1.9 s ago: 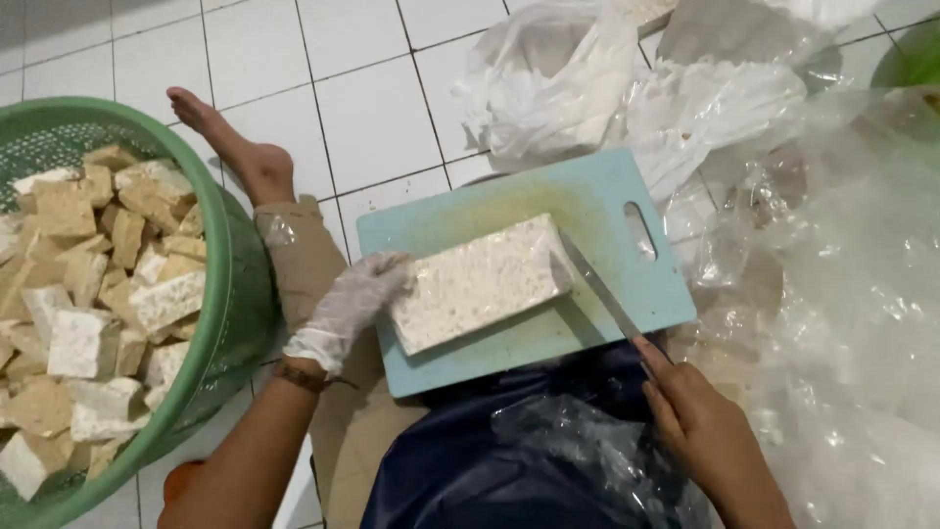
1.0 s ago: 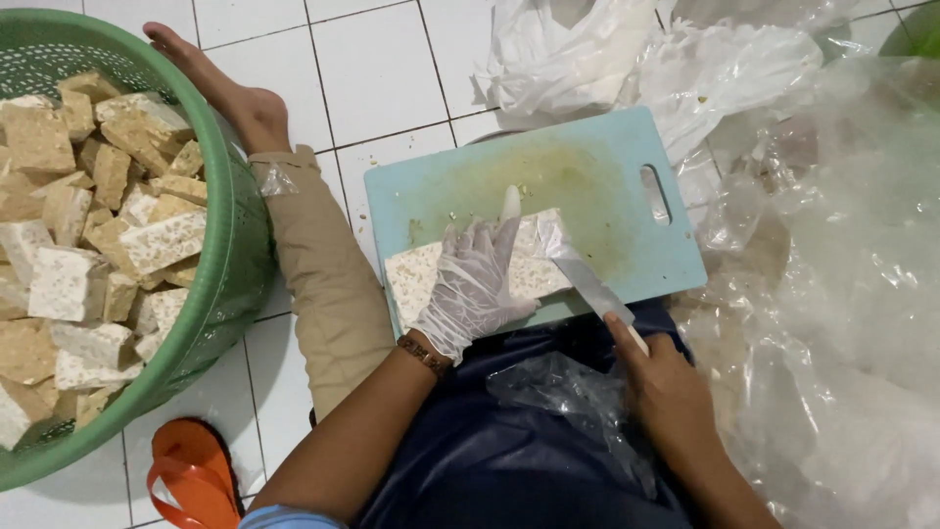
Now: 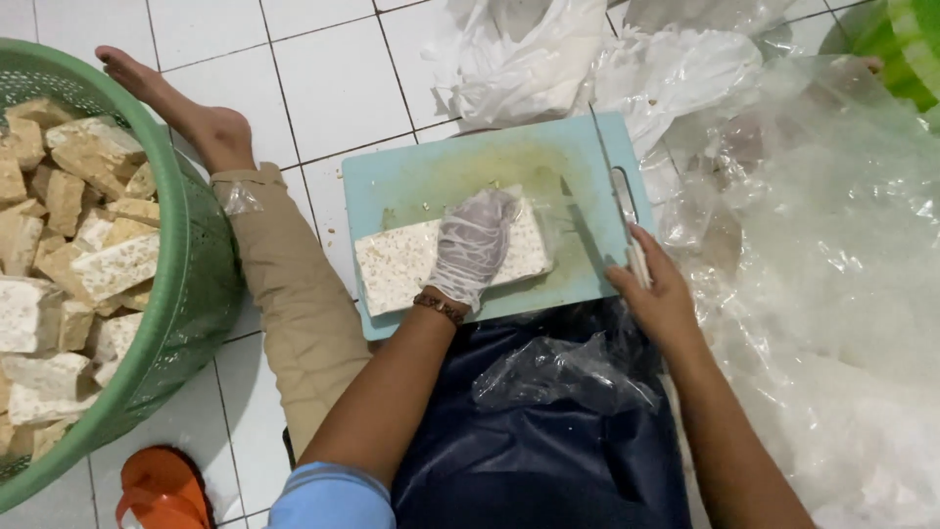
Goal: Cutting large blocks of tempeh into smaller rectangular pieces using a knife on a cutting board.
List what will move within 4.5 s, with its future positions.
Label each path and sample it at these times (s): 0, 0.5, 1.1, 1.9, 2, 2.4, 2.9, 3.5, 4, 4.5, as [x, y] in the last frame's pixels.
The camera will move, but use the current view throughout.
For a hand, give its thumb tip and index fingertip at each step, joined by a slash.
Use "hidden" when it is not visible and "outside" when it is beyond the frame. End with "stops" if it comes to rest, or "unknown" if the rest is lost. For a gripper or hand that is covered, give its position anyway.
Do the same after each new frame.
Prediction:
kitchen knife with white handle: [621, 213] [604, 167] [619, 230] [561, 255] [548, 266] [512, 220] [521, 158] [680, 111] [664, 66] [466, 109]
long tempeh block: [451, 253] [445, 261] [444, 266] [462, 271] [458, 267] [434, 264] [460, 269] [527, 204] [501, 212] [509, 231]
clear plastic wrapper: [451, 253] [471, 254] [464, 260] [462, 271] [458, 267] [434, 264] [460, 269] [491, 148] [467, 166] hidden
left hand: [511, 218]/[509, 212] [556, 239]/[512, 174] [532, 218]/[528, 226] [507, 217]/[499, 215] [499, 209]/[496, 210] [515, 218]/[519, 221] [490, 186]/[495, 190] [406, 107]/[437, 129] [449, 145]/[466, 139] [533, 327]/[519, 159]
right hand: [602, 278]/[631, 228] [583, 231]/[602, 194] [617, 275]/[619, 249] [563, 294]/[562, 269] [552, 303]/[548, 277] [511, 254]/[508, 237] [513, 233]/[535, 187] [619, 181]/[634, 181] [585, 142]/[590, 143] [520, 183]/[534, 187]

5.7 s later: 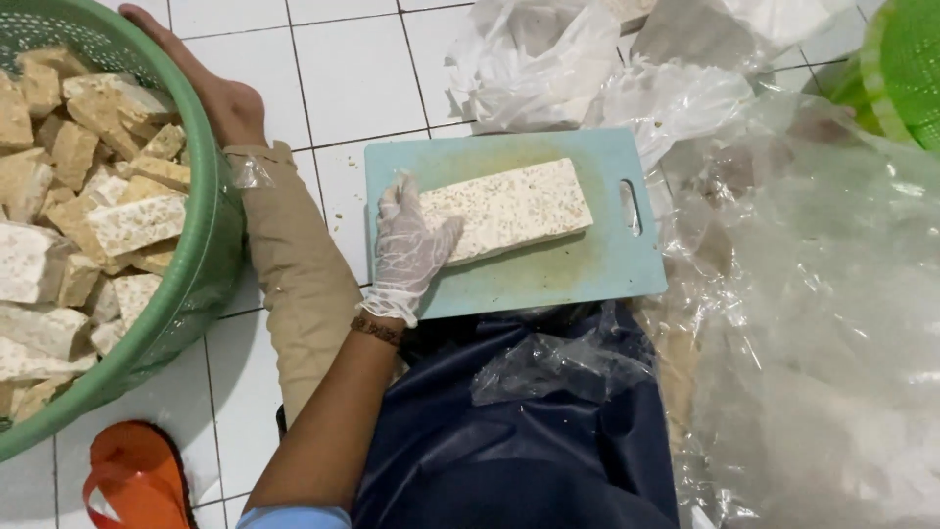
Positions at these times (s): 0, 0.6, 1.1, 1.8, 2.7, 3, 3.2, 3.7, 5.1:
kitchen knife with white handle: hidden [546, 221] [538, 216] [484, 232] [516, 249] [466, 246] [462, 238] [475, 248] [460, 269]
long tempeh block: [496, 215] [499, 210] [505, 206] [498, 212] [460, 222] [454, 224] [455, 224] [446, 230] [443, 245]
left hand: [466, 219]/[413, 174] [472, 263]/[422, 183] [470, 264]/[424, 183] [466, 274]/[418, 196] [462, 270]/[430, 196] [445, 266]/[414, 213] [439, 268]/[415, 213] [471, 253]/[432, 190] [434, 279]/[423, 196]
right hand: [838, 214]/[845, 162] [560, 291]/[566, 244] [552, 290]/[553, 238] [504, 301]/[507, 250] [539, 323]/[540, 269] [495, 317]/[492, 263] [492, 312]/[489, 259] [500, 305]/[488, 253] [486, 329]/[474, 270]

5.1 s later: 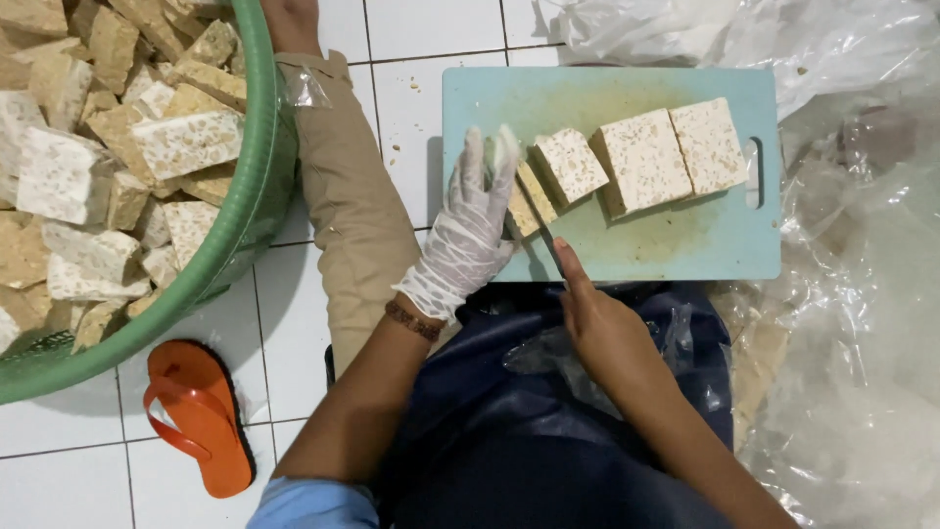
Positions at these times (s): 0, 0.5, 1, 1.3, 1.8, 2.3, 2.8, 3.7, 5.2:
kitchen knife with white handle: [543, 232] [598, 272] [623, 215] [634, 206] [599, 206] [590, 206] [590, 252] [763, 237] [642, 214]
long tempeh block: [524, 200] [477, 187] hidden hidden hidden hidden hidden hidden hidden
small tempeh piece: [570, 166] [570, 166] [576, 169] [571, 172] [559, 183] [568, 185] [573, 170] hidden hidden
square tempeh chunk: [642, 163] [642, 163] [642, 163] [642, 163] [642, 163] [642, 163] [642, 163] [660, 171] [621, 152]
left hand: [506, 236]/[512, 139] [476, 206]/[455, 150] [559, 221]/[542, 113] [573, 170]/[558, 135] [559, 160]/[542, 154] [561, 161]/[542, 158] [601, 193]/[563, 157] [664, 228]/[696, 94] [604, 226]/[544, 117]
right hand: [565, 304]/[560, 236] [633, 342]/[627, 272] [637, 306]/[646, 232] [646, 285]/[654, 225] [625, 301]/[629, 235] [612, 301]/[616, 233] [620, 341]/[605, 263] [764, 318]/[784, 263] [651, 286]/[657, 224]

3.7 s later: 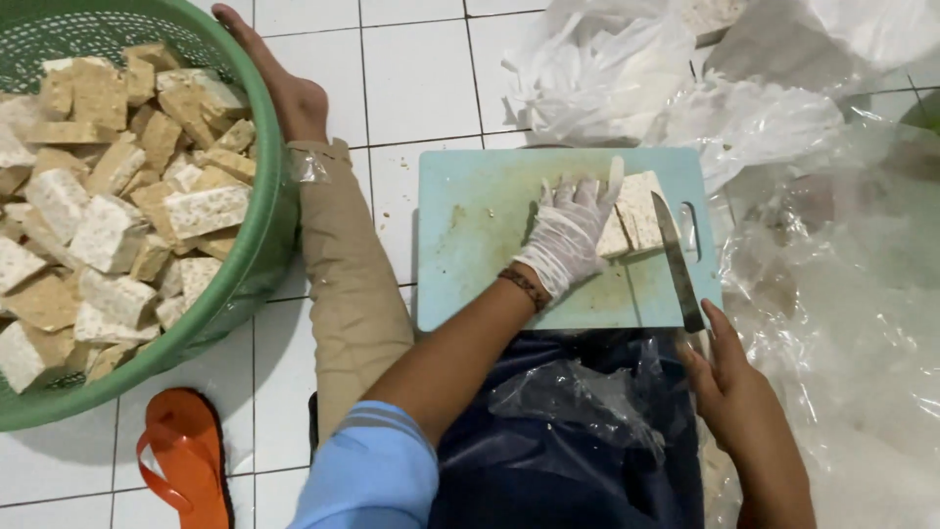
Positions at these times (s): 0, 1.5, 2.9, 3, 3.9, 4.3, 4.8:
kitchen knife with white handle: [681, 279] [578, 262] [584, 317] [619, 284] [582, 261] [582, 260] [570, 265]
square tempeh chunk: [602, 228] [568, 213] [568, 213] [568, 213] [558, 242] stops
small tempeh piece: hidden [518, 242] [381, 207] hidden hidden hidden hidden
left hand: [609, 277]/[617, 165] [543, 272]/[489, 185] [359, 193]/[366, 182] [279, 173]/[194, 98] [553, 224]/[540, 207] [561, 229]/[547, 201] [562, 233]/[544, 208]
right hand: [687, 351]/[705, 303] [588, 324]/[593, 271] [612, 385]/[611, 323] [640, 365]/[645, 301] [596, 334]/[608, 280] [593, 336]/[606, 283] [576, 337]/[584, 285]

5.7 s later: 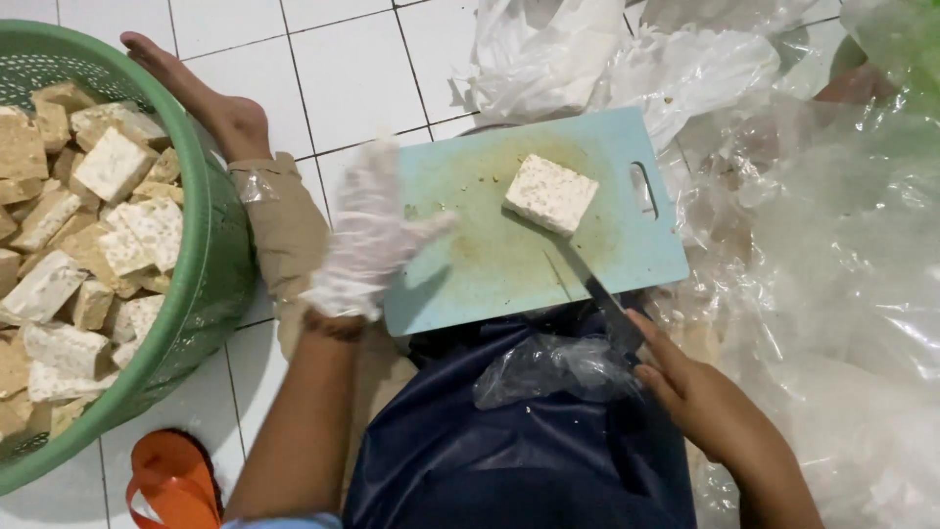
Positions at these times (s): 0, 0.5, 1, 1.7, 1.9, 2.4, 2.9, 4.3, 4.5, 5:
kitchen knife with white handle: [605, 303] [589, 229] [568, 223] [527, 248] [517, 250] [527, 287] [593, 300] [574, 234] [571, 239] [591, 279]
square tempeh chunk: [551, 195] [557, 202] [554, 196] [552, 200] [552, 200] [552, 200] [552, 200] [549, 214] [555, 211] [399, 196]
left hand: [443, 217]/[379, 135] [548, 247]/[528, 185] [551, 247]/[518, 182] [522, 265]/[478, 199] [524, 266]/[476, 200] [509, 252]/[508, 225] [364, 212]/[272, 114] [555, 213]/[537, 201] [555, 211]/[533, 200] [417, 186]/[400, 155]
right hand: [639, 364]/[631, 306] [595, 297]/[605, 248] [579, 295]/[585, 242] [549, 318]/[550, 262] [540, 322]/[540, 265] [567, 365]/[556, 299] [629, 363]/[622, 308] [595, 308]/[596, 255] [587, 308]/[587, 256] [631, 373]/[620, 300]

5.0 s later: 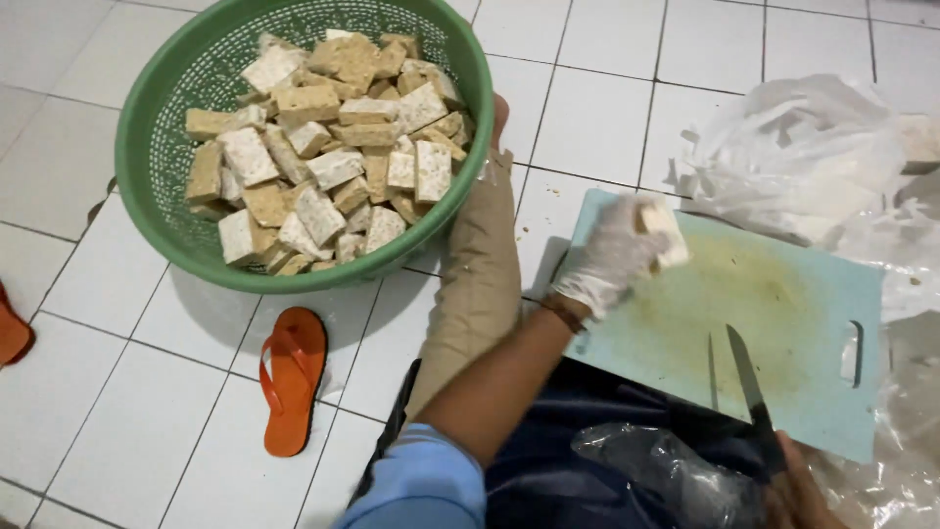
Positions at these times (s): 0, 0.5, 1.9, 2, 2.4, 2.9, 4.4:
kitchen knife with white handle: [754, 400] [765, 327] [752, 355] [763, 360] [753, 386] [767, 352] [825, 319]
long plastic-wrapped tempeh block: hidden hidden [789, 143] [767, 159] [676, 296] [662, 288] [673, 316]
left hand: [663, 234]/[656, 202] [677, 118]/[686, 92] [767, 140]/[752, 144] [741, 158]/[734, 162] [667, 321]/[651, 230] [704, 342]/[713, 257] [744, 285]/[750, 290]
right hand: [755, 512]/[776, 436] [758, 391]/[785, 353] [752, 411]/[769, 377] [765, 421]/[778, 386] [755, 475]/[765, 423] [777, 439]/[783, 400] [764, 353]/[809, 330]

